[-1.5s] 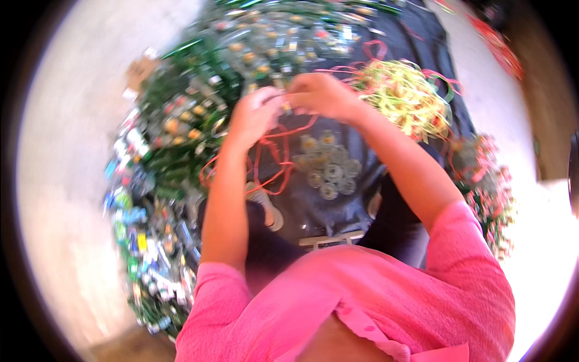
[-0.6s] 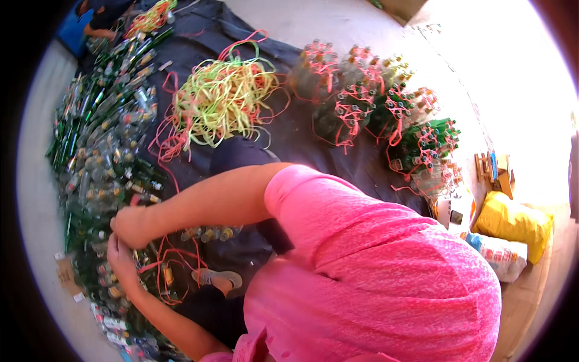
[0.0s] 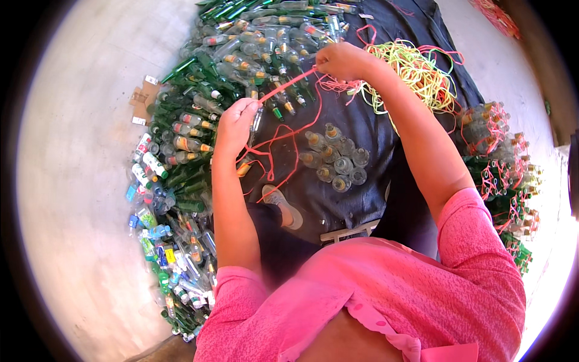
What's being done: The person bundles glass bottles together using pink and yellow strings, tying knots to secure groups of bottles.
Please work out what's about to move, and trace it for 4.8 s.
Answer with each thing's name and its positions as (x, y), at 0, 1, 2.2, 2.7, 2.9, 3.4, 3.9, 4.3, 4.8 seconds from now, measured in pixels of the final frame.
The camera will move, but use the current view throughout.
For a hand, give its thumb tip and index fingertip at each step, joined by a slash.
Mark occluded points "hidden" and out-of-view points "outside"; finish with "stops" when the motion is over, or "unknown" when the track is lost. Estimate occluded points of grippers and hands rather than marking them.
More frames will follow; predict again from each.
long pink string: (276, 93) (271, 150) (283, 129) (286, 152) (284, 151) (296, 160) (290, 144) (290, 133) (296, 144)
left hand: (255, 106)/(259, 109) (289, 106)/(285, 107) (269, 132)/(271, 131) (280, 159)/(279, 156) (274, 161)/(275, 159) (278, 167)/(279, 166) (276, 151)/(276, 151) (281, 138)/(282, 139) (305, 155)/(307, 157)
right hand: (323, 69)/(321, 66) (288, 99)/(297, 100) (343, 99)/(349, 97) (344, 138)/(351, 135) (340, 139)/(347, 136) (349, 143)/(356, 143) (345, 120)/(351, 119) (341, 106)/(346, 106) (356, 134)/(362, 136)

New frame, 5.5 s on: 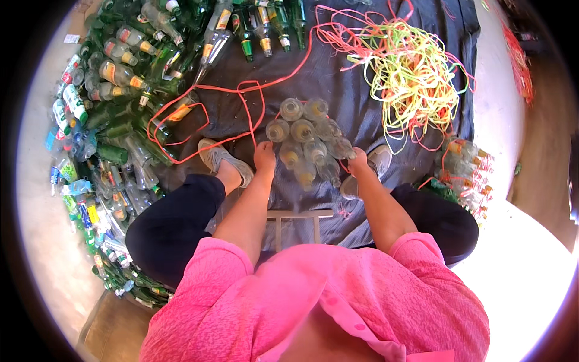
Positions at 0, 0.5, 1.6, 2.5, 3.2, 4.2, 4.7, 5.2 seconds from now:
long pink string: (253, 131) (249, 141) (248, 158) (262, 173) (259, 170) (269, 184) (266, 181) (275, 179)
left hand: (270, 144)/(272, 145) (293, 180)/(289, 175) (279, 164)/(280, 161) (293, 172)/(295, 173) (301, 176)/(302, 178) (307, 177)/(308, 176) (308, 182)/(307, 184) (318, 171)/(319, 174)
right hand: (343, 154)/(345, 155) (336, 154)/(337, 157) (299, 169)/(299, 169) (308, 182)/(307, 188) (304, 189)/(305, 188) (300, 189)/(302, 184) (323, 184)/(321, 181) (344, 176)/(343, 176)

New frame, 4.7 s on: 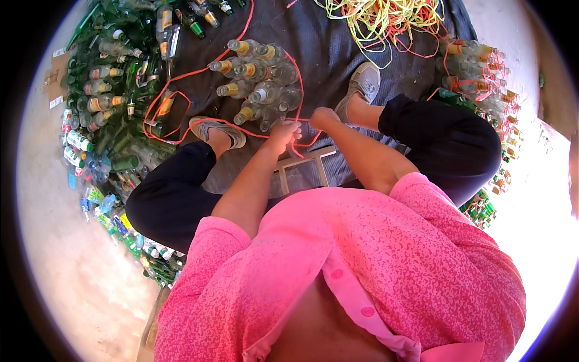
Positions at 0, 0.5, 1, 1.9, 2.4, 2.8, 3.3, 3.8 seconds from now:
left hand: (299, 125)/(300, 126) (307, 110)/(310, 113) (306, 109)/(310, 109) (306, 112)/(309, 109) (309, 109)/(312, 108) (311, 107)/(315, 108) (310, 109)/(316, 109) (306, 107)/(312, 107)
right hand: (317, 122)/(317, 120) (332, 106)/(334, 107) (323, 121)/(321, 121) (315, 105)/(319, 104) (311, 107)/(306, 107) (312, 109)/(310, 106) (315, 108)/(316, 106) (310, 105)/(309, 104)

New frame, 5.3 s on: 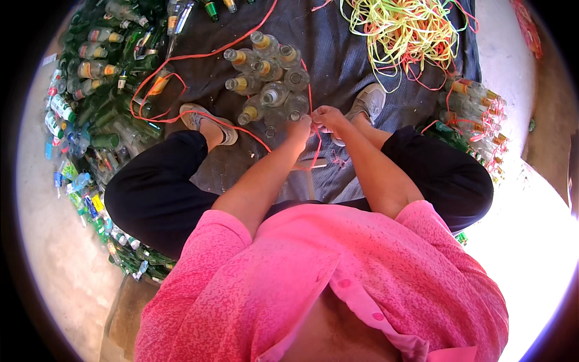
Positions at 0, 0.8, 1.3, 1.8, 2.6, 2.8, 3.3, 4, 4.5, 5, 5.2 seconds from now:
long pink string: (258, 140) (257, 140) (257, 138) (258, 138) (262, 141) (262, 141) (261, 141) (251, 132) (246, 130) (253, 121) (258, 118)
left hand: (309, 118)/(313, 121) (309, 118)/(312, 121) (310, 116)/(313, 118) (310, 117)/(312, 122) (312, 121)/(313, 122) (312, 122)/(313, 126) (313, 128)/(312, 129) (300, 149)/(302, 139) (301, 153)/(299, 149) (318, 149)/(317, 147) (327, 143)/(327, 143)
right hand: (312, 117)/(312, 116) (312, 121)/(311, 118) (313, 122)/(314, 120) (314, 120)/(316, 119) (313, 131)/(317, 130) (312, 127)/(314, 127) (312, 108)/(311, 109) (318, 105)/(318, 105) (328, 129)/(327, 129) (335, 126)/(333, 125) (342, 128)/(343, 128)

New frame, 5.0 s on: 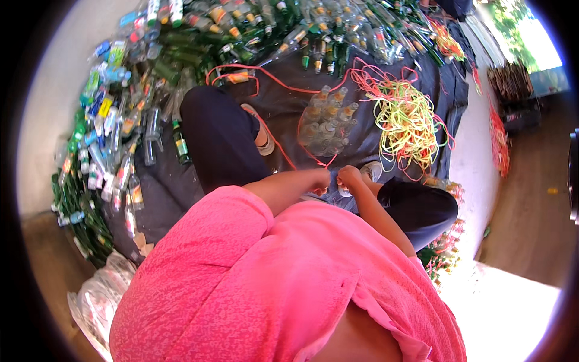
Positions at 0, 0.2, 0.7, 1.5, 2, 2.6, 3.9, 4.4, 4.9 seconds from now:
long pink string: (282, 152) (285, 153) (292, 162) (282, 162) (273, 158) (273, 163) (282, 155) (281, 147) (288, 147)
left hand: (324, 193)/(323, 192) (330, 193)/(329, 193) (337, 195)/(339, 197) (324, 193)/(326, 196) (315, 189)/(320, 192) (311, 197)/(310, 201) (312, 185)/(312, 185) (310, 177)/(305, 177) (324, 168)/(323, 171)
right hand: (338, 185)/(337, 184) (344, 186)/(344, 188) (342, 186)/(342, 188) (319, 189)/(319, 187) (311, 172)/(313, 172) (312, 180)/(313, 178) (318, 203)/(316, 199) (312, 201)/(310, 197) (312, 202)/(310, 203)

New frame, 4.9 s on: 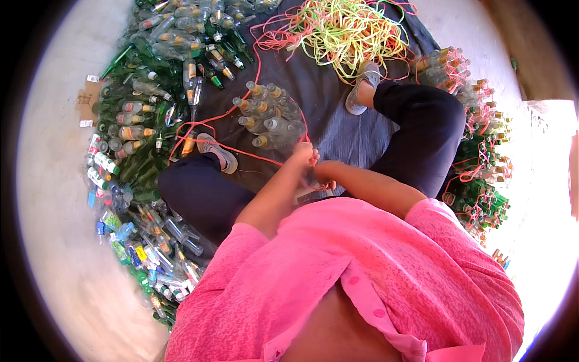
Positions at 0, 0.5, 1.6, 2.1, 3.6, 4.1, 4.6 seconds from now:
long pink string: (267, 160) (287, 166) (250, 158) (250, 157) (249, 158) (243, 154) (243, 154)
left hand: (312, 146)/(315, 147) (315, 151)/(317, 152) (310, 159)/(312, 160) (317, 154)/(320, 152) (310, 164)/(310, 163) (305, 161)/(307, 161) (306, 161)/(308, 163)
right hand: (324, 185)/(324, 186) (308, 129)/(309, 132) (305, 126)/(307, 127) (308, 123)/(308, 124) (310, 147)/(310, 149) (307, 141)/(305, 144) (305, 144)/(304, 145)

